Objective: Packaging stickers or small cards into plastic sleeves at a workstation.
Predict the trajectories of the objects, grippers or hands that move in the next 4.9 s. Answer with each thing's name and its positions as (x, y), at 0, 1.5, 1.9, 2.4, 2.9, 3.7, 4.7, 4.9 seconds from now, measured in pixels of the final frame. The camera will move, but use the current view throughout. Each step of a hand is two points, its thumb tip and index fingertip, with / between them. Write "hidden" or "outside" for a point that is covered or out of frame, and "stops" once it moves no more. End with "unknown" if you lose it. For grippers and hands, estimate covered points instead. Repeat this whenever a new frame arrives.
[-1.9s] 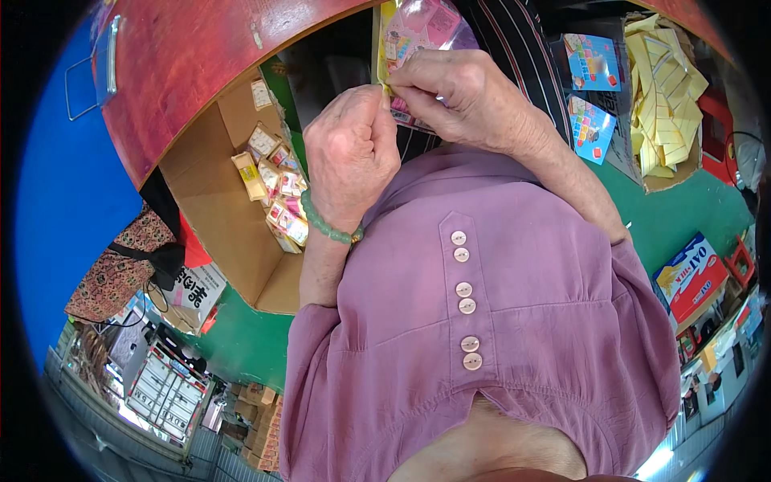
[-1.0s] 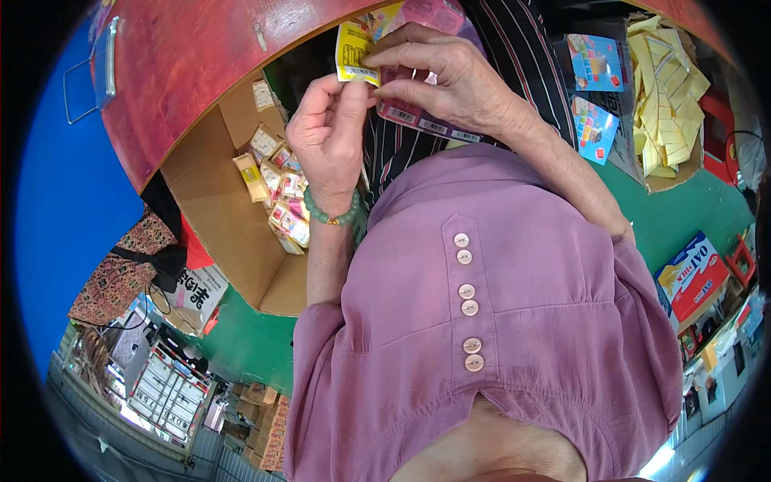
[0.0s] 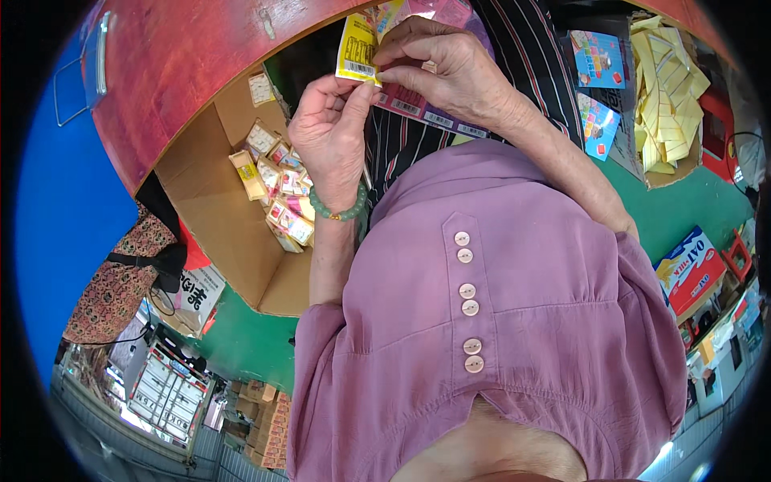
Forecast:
yellow barcode sticker label: (360, 43) (358, 46) (354, 50) (353, 52) (354, 58) (351, 63) (356, 62) (357, 61)
left hand: (366, 84)/(356, 75) (364, 90)/(353, 83) (358, 91)/(343, 81) (354, 93)/(343, 83) (361, 95)/(348, 85) (351, 101)/(349, 90) (356, 99)/(354, 92) (362, 99)/(358, 93)
right hand: (388, 76)/(381, 62) (387, 89)/(378, 77) (380, 84)/(376, 73) (376, 86)/(372, 78) (382, 95)/(379, 85) (378, 97)/(377, 85) (382, 86)/(376, 74) (380, 102)/(386, 94)

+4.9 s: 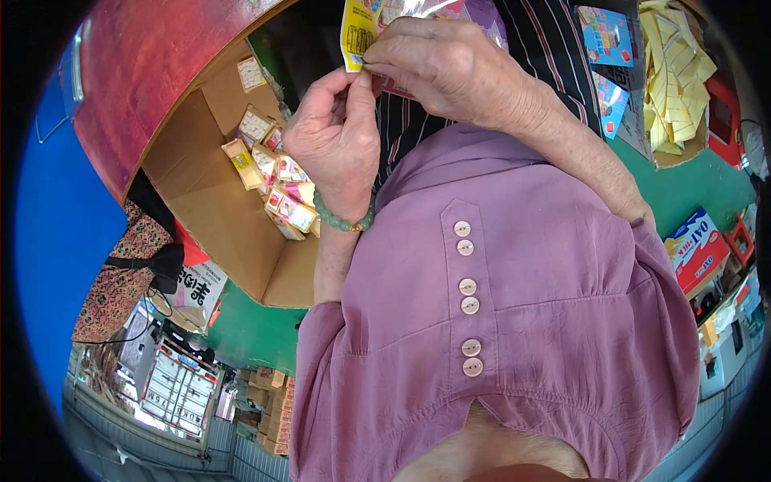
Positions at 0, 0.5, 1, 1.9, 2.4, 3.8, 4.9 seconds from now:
yellow barcode sticker label: (358, 31) (362, 26) (367, 27) (374, 30) (366, 33) (360, 21) (354, 30)
left hand: (364, 74)/(360, 67) (369, 70)/(365, 65) (372, 73)/(369, 69) (372, 78)/(370, 68) (365, 78)/(364, 72) (352, 67)/(358, 59) (364, 74)/(323, 52)
right hand: (385, 76)/(392, 67) (388, 70)/(390, 59) (409, 63)/(418, 61) (414, 60)/(424, 60) (413, 56)/(408, 48) (392, 51)/(384, 44) (397, 62)/(389, 43)

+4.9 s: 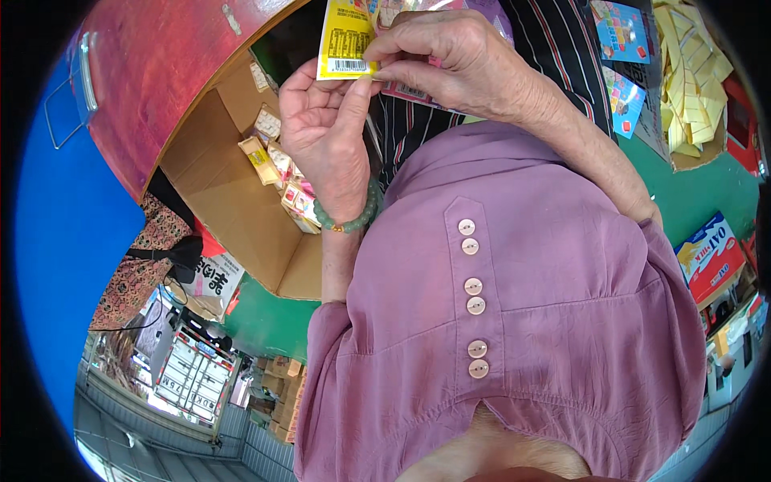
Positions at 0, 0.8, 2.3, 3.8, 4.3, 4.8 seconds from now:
yellow barcode sticker label: (348, 36) (357, 33) (364, 33) (388, 31) stops
left hand: (362, 78)/(322, 58) (368, 75)/(335, 58) (373, 72)/(347, 56) (395, 66)/(372, 51) (400, 65)/(377, 52) (399, 71)/(386, 52)
right hand: (391, 66)/(381, 48) (399, 59)/(393, 47) (396, 74)/(394, 61) (416, 82)/(411, 58) (438, 56)/(444, 51) (435, 67)/(432, 55)

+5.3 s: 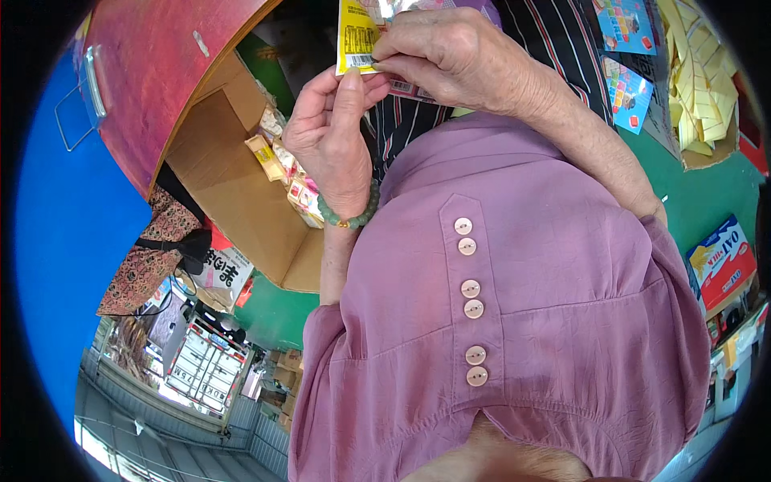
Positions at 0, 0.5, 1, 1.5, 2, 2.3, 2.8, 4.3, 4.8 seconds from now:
yellow barcode sticker label: (358, 34) (356, 31) (354, 31) (360, 30) (362, 32) (359, 31) (363, 32) (354, 22) (358, 15)
left hand: (346, 75)/(351, 60) (351, 74)/(355, 63) (359, 76)/(360, 63) (368, 77)/(362, 72) (371, 76)/(369, 73) (371, 76)/(368, 73) (374, 75)/(371, 73) (362, 63)/(361, 51) (325, 52)/(339, 55)
right hand: (397, 54)/(393, 44) (384, 59)/(376, 51) (385, 57)/(381, 46) (393, 56)/(390, 46) (393, 60)/(390, 57) (391, 62)/(391, 60) (393, 64)/(393, 60) (371, 42)/(371, 46) (380, 22)/(374, 24)

